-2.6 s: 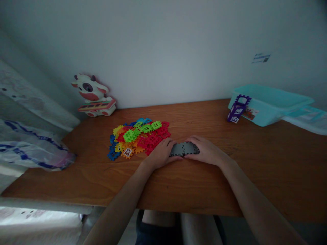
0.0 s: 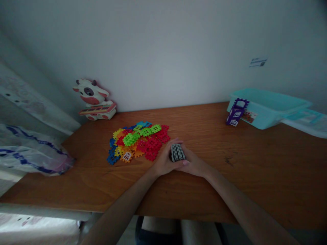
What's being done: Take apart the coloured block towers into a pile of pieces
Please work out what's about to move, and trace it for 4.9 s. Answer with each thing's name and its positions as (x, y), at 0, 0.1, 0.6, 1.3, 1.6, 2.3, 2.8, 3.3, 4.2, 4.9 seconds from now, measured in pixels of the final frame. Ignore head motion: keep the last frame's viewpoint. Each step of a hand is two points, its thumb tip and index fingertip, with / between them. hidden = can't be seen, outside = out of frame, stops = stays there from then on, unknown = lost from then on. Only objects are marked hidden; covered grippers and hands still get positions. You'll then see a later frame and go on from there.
stack of grey block pieces: (177, 152) (178, 154) (175, 152) (173, 150) (173, 151) (171, 150) (170, 149) (169, 149) (180, 148) (178, 157)
left hand: (187, 163)/(181, 143) (188, 166)/(183, 145) (187, 163)/(182, 147) (178, 151)/(179, 142) (179, 153)/(179, 145) (174, 147)/(175, 143) (172, 146)/(172, 141) (168, 142)/(172, 140) (159, 133)/(166, 135) (179, 155)/(180, 150)
right hand: (172, 166)/(171, 148) (172, 169)/(169, 151) (173, 167)/(169, 152) (168, 164)/(168, 147) (169, 165)/(166, 148) (168, 162)/(167, 143) (166, 162)/(167, 141) (166, 162)/(166, 147) (173, 153)/(177, 140) (172, 168)/(171, 147)

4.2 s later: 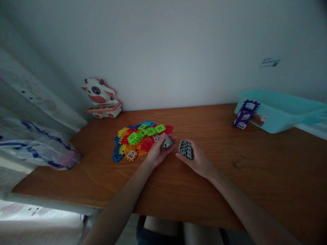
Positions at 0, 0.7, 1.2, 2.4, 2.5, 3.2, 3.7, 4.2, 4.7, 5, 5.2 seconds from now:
stack of grey block pieces: (185, 149) (182, 158) (181, 159) (168, 145) (164, 142) (151, 137) (149, 121) (153, 118) (160, 117) (159, 118) (157, 119)
left hand: (164, 133)/(170, 136) (184, 156)/(185, 151) (184, 157)/(186, 154) (178, 146)/(170, 138) (175, 143)/(167, 136) (157, 137)/(152, 131) (153, 128)/(152, 120) (158, 123)/(154, 117) (161, 122)/(160, 116) (160, 124)/(159, 120) (157, 125)/(156, 121)
right hand: (178, 154)/(182, 141) (177, 169)/(176, 148) (177, 165)/(176, 151) (179, 162)/(184, 138) (179, 161)/(184, 138) (182, 157)/(181, 145) (182, 157)/(180, 148) stops

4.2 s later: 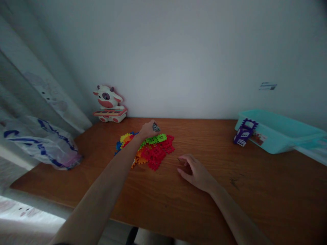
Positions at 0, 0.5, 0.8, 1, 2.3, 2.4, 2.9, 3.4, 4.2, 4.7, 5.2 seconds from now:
stack of grey block pieces: (156, 127) (163, 127) (162, 127) (159, 128) (149, 135) stops
purple block tower with white windows: (245, 132) (245, 132) (245, 132) (245, 132) hidden hidden (246, 132) (238, 134) (188, 150) stops
left hand: (159, 132)/(156, 126) (163, 131)/(162, 125) (161, 134)/(161, 129) (159, 134)/(158, 129) (134, 159)/(130, 149) (134, 161)/(131, 153) (139, 173)/(144, 170) (183, 162)/(188, 160) (182, 152)/(172, 142) (179, 149)/(172, 147) (176, 145)/(176, 148)
right hand: (180, 170)/(179, 160) (180, 169)/(179, 160) (180, 169)/(179, 160) (180, 169)/(179, 160) (181, 166)/(180, 160) (181, 166)/(179, 161) (243, 134)/(251, 127) (231, 133)/(238, 131) (188, 153)/(186, 152) (192, 150)/(188, 150) (190, 151)/(191, 150)

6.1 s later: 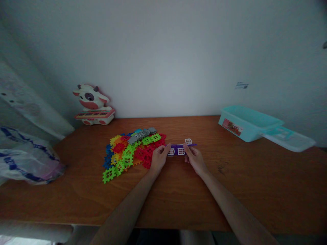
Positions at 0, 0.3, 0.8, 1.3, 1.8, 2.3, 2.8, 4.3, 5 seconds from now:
left hand: (171, 144)/(169, 152) (171, 144)/(167, 153) (171, 143)/(170, 150) (171, 143)/(172, 148) (174, 146)/(174, 148) (174, 145)/(174, 147) (172, 144)/(173, 147) (174, 149)/(169, 143) (175, 148)/(174, 149)
right hand: (184, 144)/(183, 153) (181, 147)/(182, 153) (182, 147)/(179, 149) (181, 149)/(178, 150) (180, 149)/(183, 158) (180, 147)/(181, 155) (179, 149)/(176, 146) (193, 142)/(192, 141) (192, 143)/(191, 141)

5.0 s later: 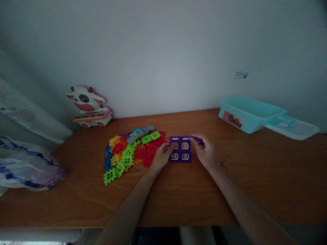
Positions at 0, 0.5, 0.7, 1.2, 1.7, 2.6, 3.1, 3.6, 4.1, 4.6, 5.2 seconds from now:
purple block tower with white windows: (181, 148) (179, 150) (177, 151) (178, 152) (177, 153) (176, 152) (174, 151) (174, 152) (174, 150) (176, 151) (177, 154)
left hand: (175, 145)/(174, 146) (173, 145)/(171, 143) (172, 143)/(171, 144) (173, 143)/(173, 147) (172, 143)/(173, 148) (167, 143)/(173, 145) (170, 145)/(171, 145) (166, 141)/(171, 144) (169, 145)/(169, 140) (175, 151)/(173, 143) (172, 158)/(176, 147)
right hand: (192, 139)/(191, 137) (191, 136)/(193, 132) (190, 138)/(187, 139) (190, 138)/(188, 135) (188, 141)/(186, 143) (184, 145)/(182, 140) (181, 149)/(180, 142) (181, 149)/(180, 145) (176, 161)/(179, 150) (179, 158)/(178, 148) (179, 157)/(174, 147)

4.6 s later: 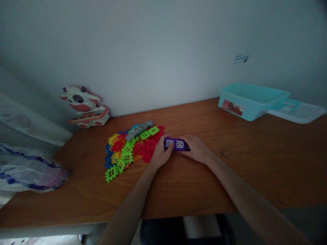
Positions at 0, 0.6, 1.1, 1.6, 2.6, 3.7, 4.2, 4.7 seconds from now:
purple block tower with white windows: (176, 144) (176, 147) (176, 146) (179, 149) (178, 144) (190, 136) (191, 138) (185, 141)
left hand: (174, 145)/(171, 136) (172, 152)/(175, 140) (174, 150)/(176, 141) (179, 157)/(175, 145) (179, 147)/(172, 142) (175, 142)/(171, 141) (175, 142)/(173, 141) (181, 147)/(174, 142)
right hand: (178, 151)/(177, 141) (179, 150)/(173, 140) (182, 147)/(175, 138) (181, 153)/(174, 143) (176, 152)/(174, 139) (192, 125)/(184, 130) (186, 134)/(182, 133) (175, 146)/(178, 137)

